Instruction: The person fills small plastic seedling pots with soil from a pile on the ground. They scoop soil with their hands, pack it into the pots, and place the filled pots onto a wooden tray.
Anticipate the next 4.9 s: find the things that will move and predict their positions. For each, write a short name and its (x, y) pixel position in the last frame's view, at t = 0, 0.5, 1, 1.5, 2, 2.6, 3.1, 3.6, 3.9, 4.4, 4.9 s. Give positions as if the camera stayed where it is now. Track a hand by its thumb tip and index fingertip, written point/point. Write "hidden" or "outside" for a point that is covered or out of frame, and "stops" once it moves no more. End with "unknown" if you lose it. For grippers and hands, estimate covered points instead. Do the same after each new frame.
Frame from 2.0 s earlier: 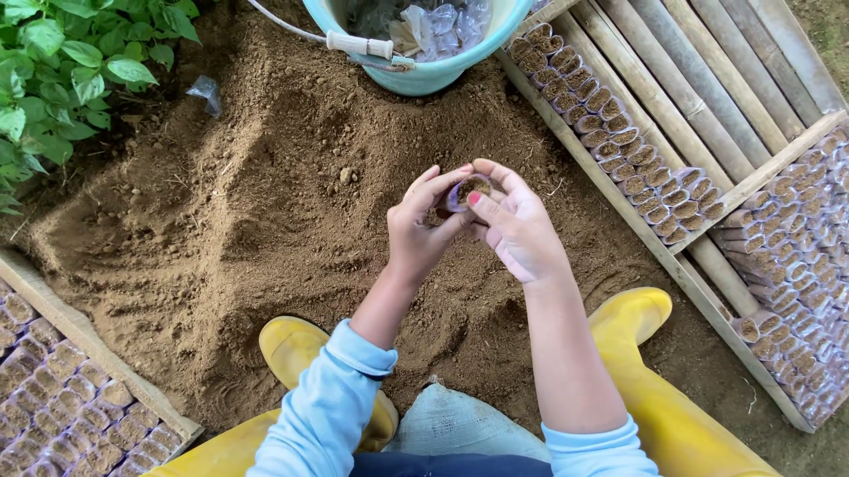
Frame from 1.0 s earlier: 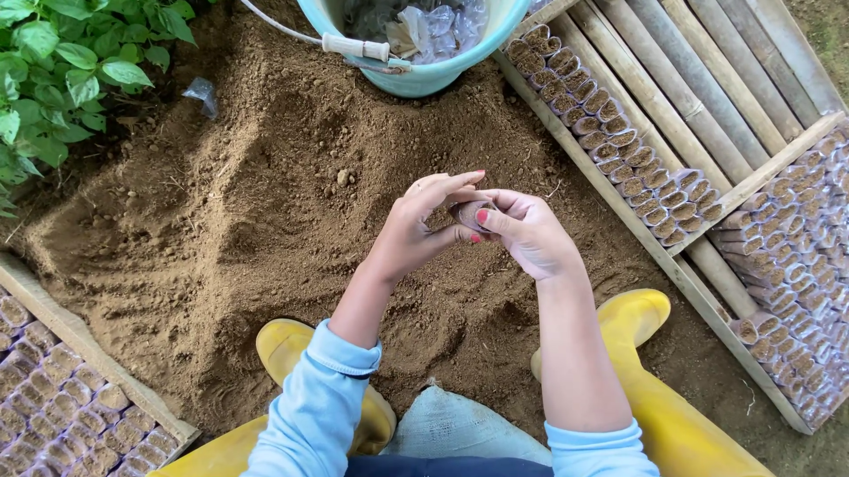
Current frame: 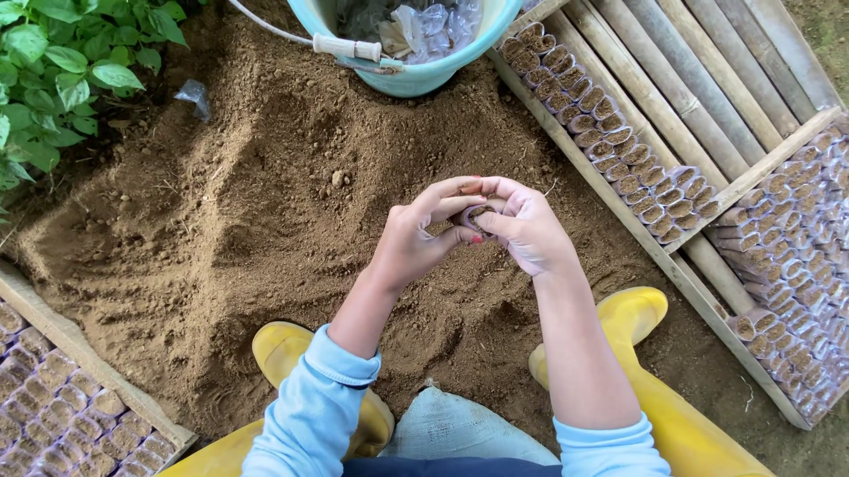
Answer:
small clear plastic seedling pot: (475, 219) (452, 218) (452, 218) (438, 221) (465, 226) (457, 235) (461, 229) (456, 214) (448, 219) (463, 228) (562, 251)
left hand: (486, 240)/(480, 185) (474, 243)/(455, 147) (467, 233)/(453, 153) (464, 236)/(460, 157) (466, 245)/(465, 160) (471, 253)/(480, 173) (479, 263)/(489, 164) (470, 235)/(458, 140) (475, 239)/(460, 140) (485, 248)/(482, 138) (578, 288)/(620, 170)
right hand: (470, 215)/(468, 187) (452, 218)/(449, 186) (450, 223)/(441, 179) (444, 218)/(446, 172) (456, 218)/(453, 183) (449, 232)/(444, 192) (456, 227)/(450, 195) (455, 230)/(475, 174) (459, 207)/(489, 157) (471, 216)/(479, 168) (576, 247)/(588, 191)

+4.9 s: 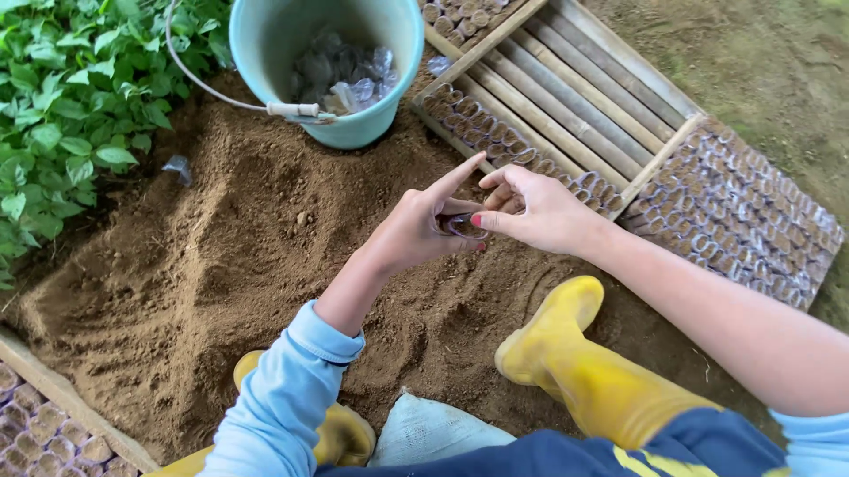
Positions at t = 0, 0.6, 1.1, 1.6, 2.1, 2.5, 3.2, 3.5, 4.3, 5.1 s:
small clear plastic seedling pot: (464, 225) (451, 262) (448, 231) (521, 199) (461, 167) (462, 158) (502, 169) (508, 170) (561, 187) hidden
left hand: (478, 248)/(479, 154) (470, 296)/(498, 198) (476, 263)/(475, 150) (536, 233)/(540, 121) (478, 183)/(480, 108) (473, 165)/(481, 103) (500, 182)/(525, 110) (500, 190)/(526, 111) (479, 247)/(500, 213) (459, 239)/(479, 224)
right hand: (475, 222)/(481, 184) (464, 226)/(449, 210) (453, 207)/(432, 197) (532, 170)/(498, 164) (457, 161)/(448, 152) (463, 153)/(454, 145) (486, 184)/(479, 164) (495, 177)/(486, 156) (559, 188)/(549, 185) (557, 135)/(536, 143)

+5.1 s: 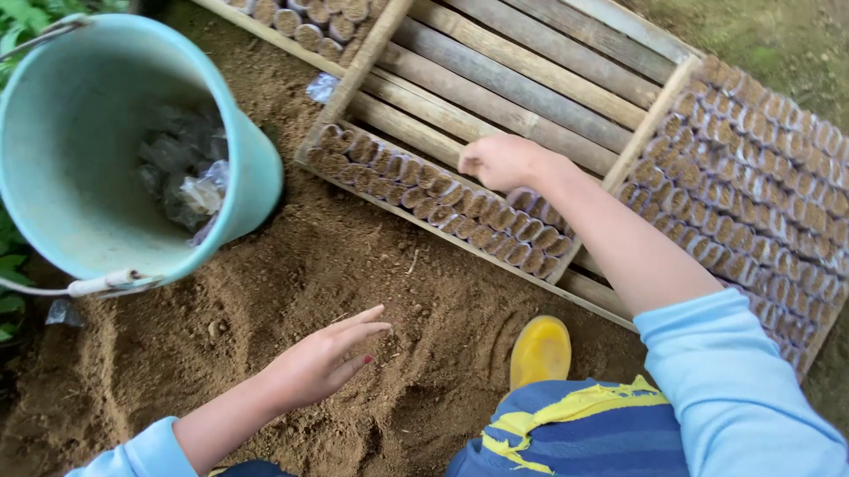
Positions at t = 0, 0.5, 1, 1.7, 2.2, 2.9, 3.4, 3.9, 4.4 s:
small clear plastic seedling pot: hidden hidden (250, 219) (157, 273) (184, 360) (218, 363) (199, 353) (209, 344) (198, 337)
light teal plastic bucket: (130, 152) (130, 152) (143, 181) (104, 173) (124, 210) stops
left hand: (366, 362)/(391, 330) (238, 292)/(230, 268) (228, 319)/(229, 305) (184, 306)/(205, 282) (189, 355)/(173, 321) (206, 368)/(217, 355) (186, 363)/(201, 356) (201, 357)/(206, 348) (185, 355)/(195, 343)
right hand: (482, 167)/(461, 176) (249, 237)/(238, 226) (257, 209)/(251, 197) (187, 259)/(167, 260) (184, 349)/(155, 354) (323, 252)/(328, 239) (286, 328)/(284, 320) (217, 324)/(222, 319) (207, 341)/(204, 326)

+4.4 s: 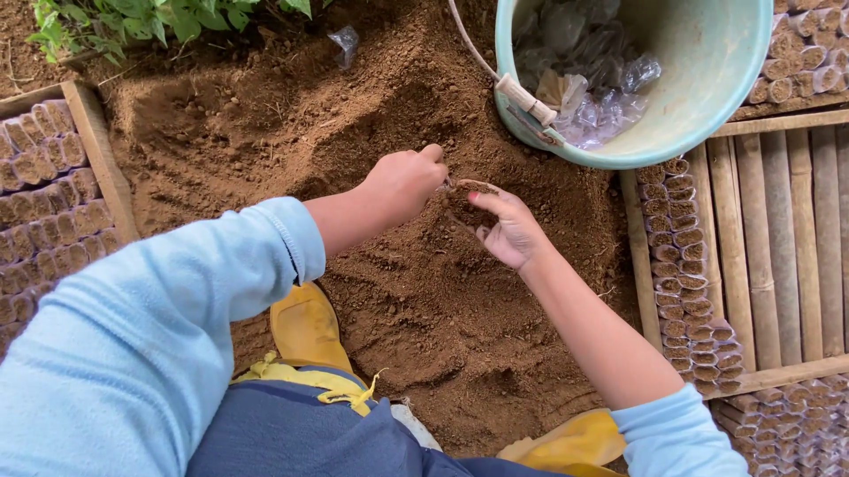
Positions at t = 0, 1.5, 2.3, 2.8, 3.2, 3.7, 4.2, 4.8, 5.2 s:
small clear plastic seedling pot: (444, 183) (448, 195) (443, 194) (437, 188) (439, 193) (442, 199) (454, 200) stops
left hand: (419, 184)/(431, 182) (441, 201)/(454, 186) (437, 201)/(451, 182) (434, 200)/(446, 178) (440, 206)/(448, 184) (439, 209)/(451, 188) (451, 211)/(474, 182) (452, 211)/(461, 185) (454, 213)/(466, 190)
right hand: (467, 199)/(464, 182) (519, 204)/(516, 190) (467, 173)/(472, 169) (487, 153)/(473, 174) (458, 204)/(456, 186) (480, 197)/(468, 164) (455, 195)/(464, 176) (463, 195)/(469, 190) (463, 197)/(462, 194)

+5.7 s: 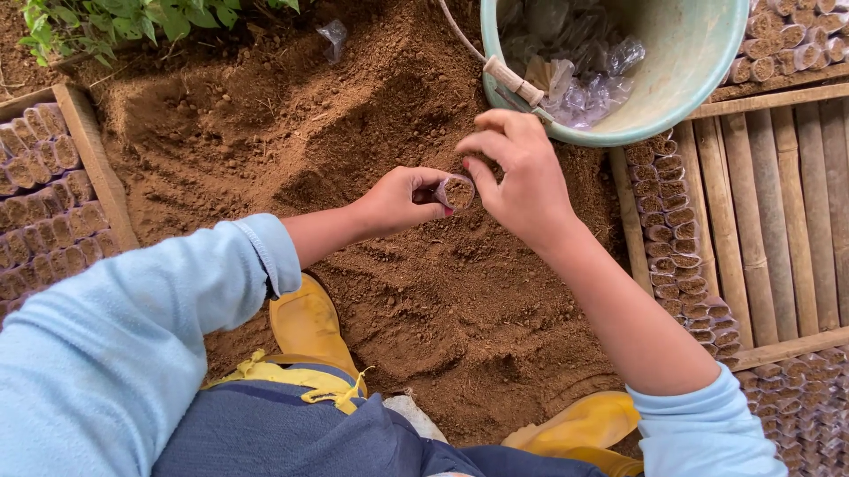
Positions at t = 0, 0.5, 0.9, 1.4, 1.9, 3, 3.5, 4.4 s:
small clear plastic seedling pot: (455, 192) (454, 192) (455, 199) (457, 199) (457, 199) (473, 193) (470, 202) (475, 209)
left hand: (449, 213)/(459, 187) (457, 217)/(460, 186) (457, 222)/(460, 192) (454, 221)/(461, 188) (457, 219)/(464, 191) (474, 209)/(491, 165) (459, 196)/(468, 201) (466, 230)/(490, 172)
right hand: (470, 157)/(459, 151) (468, 167)/(463, 165) (461, 166)/(452, 161) (461, 176)/(465, 159) (467, 179)/(463, 183) (469, 190)/(472, 171) (463, 200)/(465, 180) (475, 214)/(478, 159)

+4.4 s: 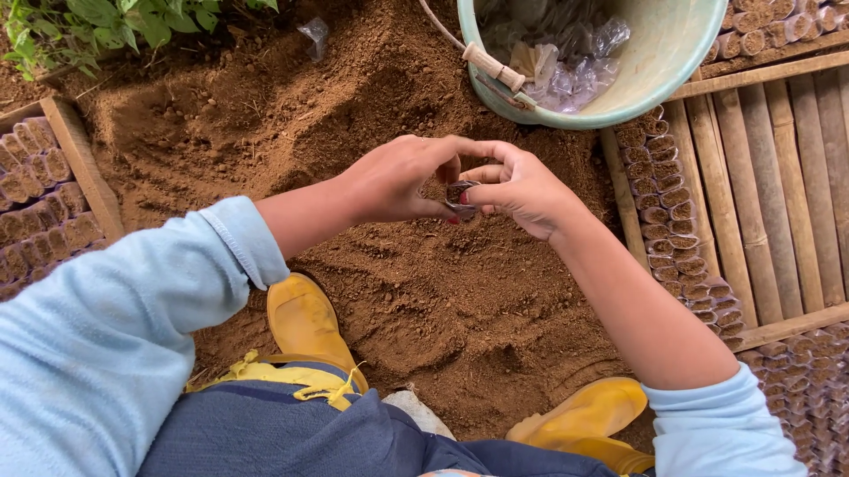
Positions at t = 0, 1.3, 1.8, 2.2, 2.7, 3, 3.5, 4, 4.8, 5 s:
small clear plastic seedling pot: (462, 200) (464, 197) (440, 184) (410, 181) (424, 186) (420, 169) (413, 165) (423, 178) (435, 192) (438, 191)
left hand: (453, 222)/(474, 161) (465, 196)/(463, 190) (446, 210)/(442, 178) (418, 207)/(414, 174) (433, 211)/(437, 179) (429, 189)/(430, 159) (414, 184)/(422, 153) (427, 201)/(430, 173) (435, 207)/(445, 178) (432, 208)/(444, 177)
right hand: (462, 206)/(463, 150) (456, 200)/(451, 177) (433, 186)/(447, 166) (487, 177)/(483, 171) (478, 185)/(480, 170) (439, 196)/(457, 176) (471, 150)/(472, 166) (451, 178)/(441, 157) (450, 192)/(450, 156) (461, 178)/(460, 143)

